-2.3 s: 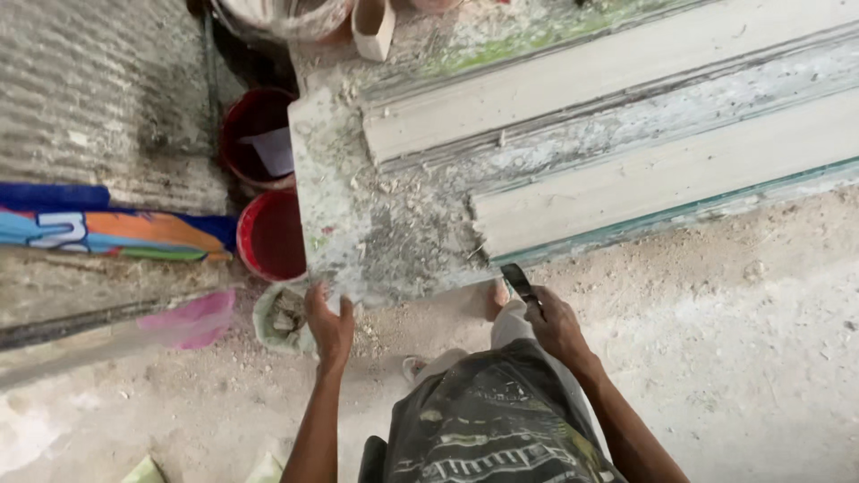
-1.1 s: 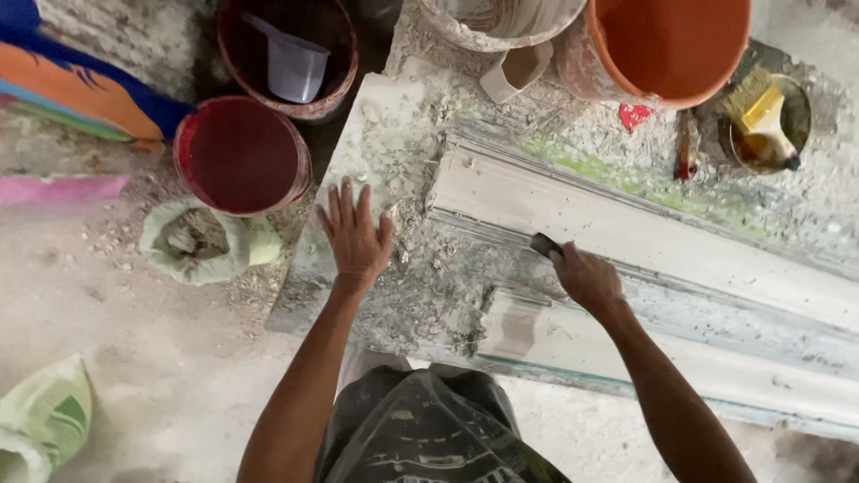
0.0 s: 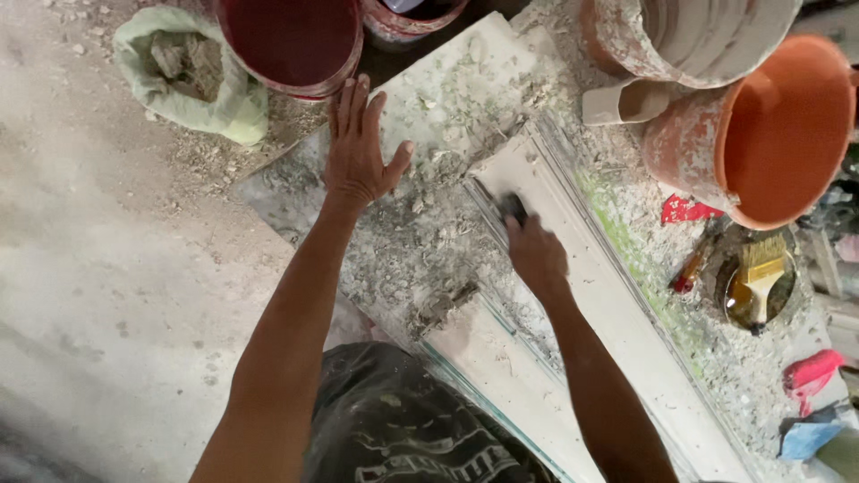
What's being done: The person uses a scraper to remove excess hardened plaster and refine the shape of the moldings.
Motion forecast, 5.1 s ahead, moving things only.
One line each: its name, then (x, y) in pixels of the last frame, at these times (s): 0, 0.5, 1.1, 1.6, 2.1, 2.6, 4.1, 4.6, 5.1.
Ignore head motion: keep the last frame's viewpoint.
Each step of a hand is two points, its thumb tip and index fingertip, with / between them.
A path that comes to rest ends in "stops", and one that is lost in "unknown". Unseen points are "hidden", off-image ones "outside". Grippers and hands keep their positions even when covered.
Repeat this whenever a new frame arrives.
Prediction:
metal scraper with dark handle: (517, 217) (491, 177) (529, 257) (524, 251) (491, 204) (494, 328) (521, 285) (612, 385) (583, 362)
left hand: (412, 142)/(383, 93) (408, 139)/(384, 93) (415, 141)/(393, 96) (418, 141)/(396, 95) (419, 143)/(396, 96) (415, 164)/(393, 112) (571, 207)/(591, 194) (567, 205)/(588, 189) (605, 258)/(627, 237)
right hand: (514, 223)/(529, 234) (488, 185)/(503, 200) (530, 267)/(528, 241) (528, 269)/(520, 228) (513, 236)/(499, 200) (509, 307)/(489, 308) (523, 280)/(543, 293) (611, 374)/(617, 373) (597, 357)/(594, 359)

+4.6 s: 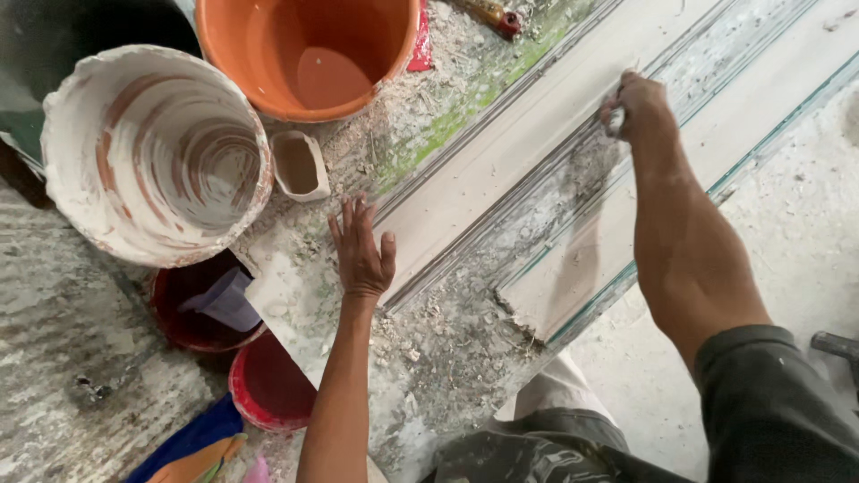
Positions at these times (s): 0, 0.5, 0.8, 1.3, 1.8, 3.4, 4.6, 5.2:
metal scraper with dark handle: (620, 105) (594, 119) outside (606, 92) (594, 122) outside outside outside
left hand: (391, 237)/(376, 207) (447, 184)/(425, 159) (530, 105)/(511, 85) (531, 100)/(510, 79) (533, 104)/(507, 84) outside outside outside
right hand: (604, 108)/(606, 95) (589, 103)/(593, 102) outside (618, 77)/(621, 85) (607, 77)/(617, 83) outside outside outside

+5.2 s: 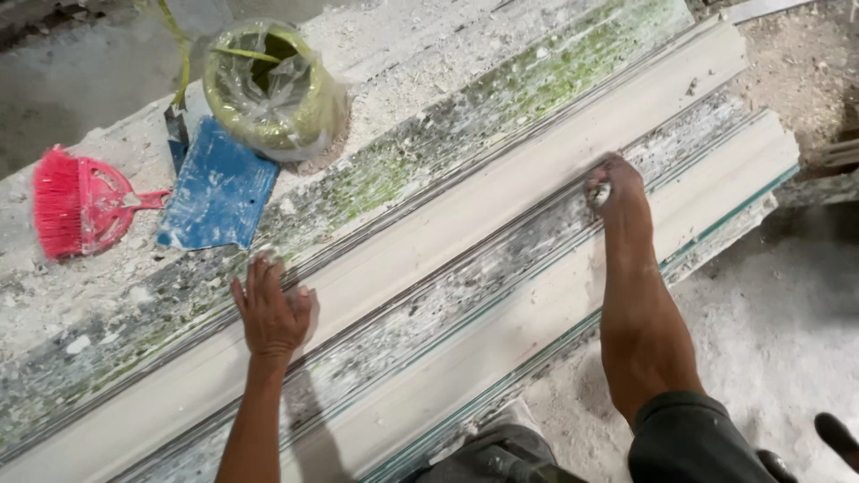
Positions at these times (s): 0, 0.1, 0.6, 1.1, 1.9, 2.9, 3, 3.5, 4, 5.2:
metal scraper with dark handle: (601, 185) (589, 191) (561, 205) (565, 204) (643, 164) (621, 185) (640, 169) (796, 56) (598, 114) (826, 7)
left hand: (302, 291)/(279, 267) (296, 289)/(272, 266) (443, 208)/(422, 185) (453, 206)/(426, 184) (459, 208)/(428, 191) (449, 208)/(424, 192) (452, 206)/(425, 191) (450, 208)/(421, 192) (453, 202)/(415, 198) (478, 190)/(431, 211)
right hand: (604, 167)/(595, 171) (601, 163)/(593, 168) (564, 188)/(570, 191) (572, 185)/(565, 193) (654, 134)/(649, 142) (640, 177)/(609, 175) (664, 171)/(653, 158) (804, 51)/(779, 37) (627, 115)/(613, 100) outside/(790, 4)

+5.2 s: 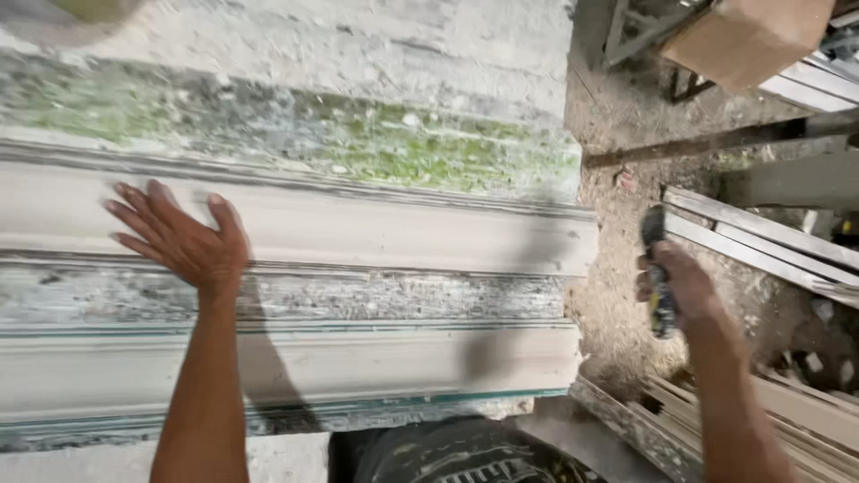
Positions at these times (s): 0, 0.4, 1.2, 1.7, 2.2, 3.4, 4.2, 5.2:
metal scraper with dark handle: (658, 268) (420, 204) (495, 192) (509, 212) (579, 208) (704, 259) (429, 212) (60, 176)
left hand: (200, 191)/(136, 173) (210, 190)/(154, 174) (212, 192)/(158, 176) (210, 194)/(155, 179) (211, 195)/(153, 181) (196, 199)/(144, 184) (177, 203)/(105, 209) (172, 211)/(110, 213)
right hand: (655, 240)/(642, 242) (444, 184)/(430, 189) (510, 167)/(511, 186) (548, 199)/(523, 195) (537, 220)/(574, 206) (700, 266)/(685, 248) (433, 219)/(427, 203) (53, 176)/(70, 166)

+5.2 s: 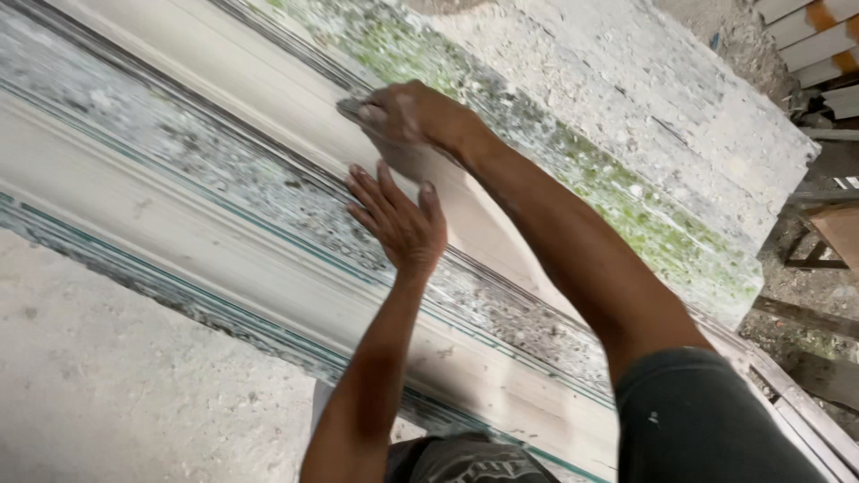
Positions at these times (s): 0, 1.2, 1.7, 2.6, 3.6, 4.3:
metal scraper with dark handle: (362, 111) (459, 165) outside outside outside outside
left hand: (428, 178)/(378, 158) outside outside outside outside outside
right hand: (367, 111)/(367, 104) (456, 167)/(457, 155) outside outside outside outside

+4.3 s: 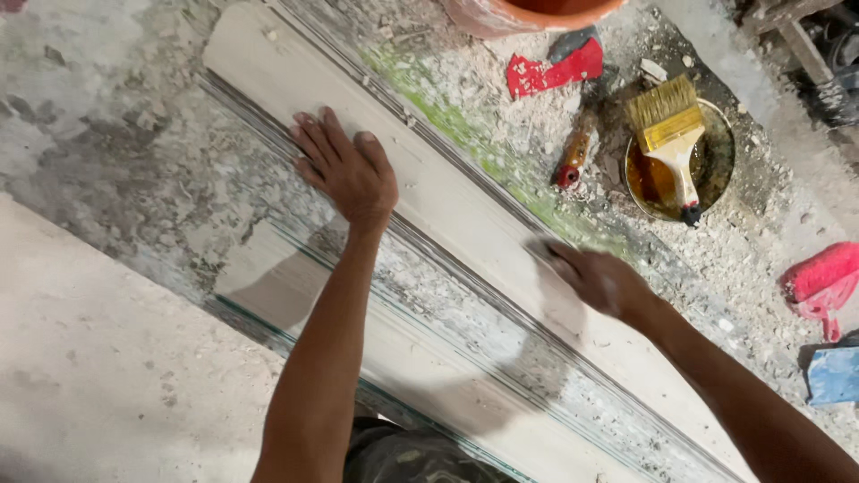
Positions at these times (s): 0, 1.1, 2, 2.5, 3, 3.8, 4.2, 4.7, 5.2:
metal scraper with dark handle: (550, 252) (255, 20) (487, 175) (395, 97) (277, 3) (132, 27) (116, 57) (91, 16) (30, 100)
left hand: (369, 137)/(327, 115) (217, 8)/outside outside (233, 8)/outside (228, 6)/outside outside outside/(102, 8) outside/(118, 18) (53, 83)/(77, 116)
right hand: (544, 261)/(538, 245) (258, 22)/(272, 21) (468, 187)/(492, 193) (384, 112)/(401, 114) (279, 20)/(299, 16) (134, 56)/(144, 30) (120, 98)/(122, 63) (81, 12)/(99, 49) (2, 82)/(76, 77)

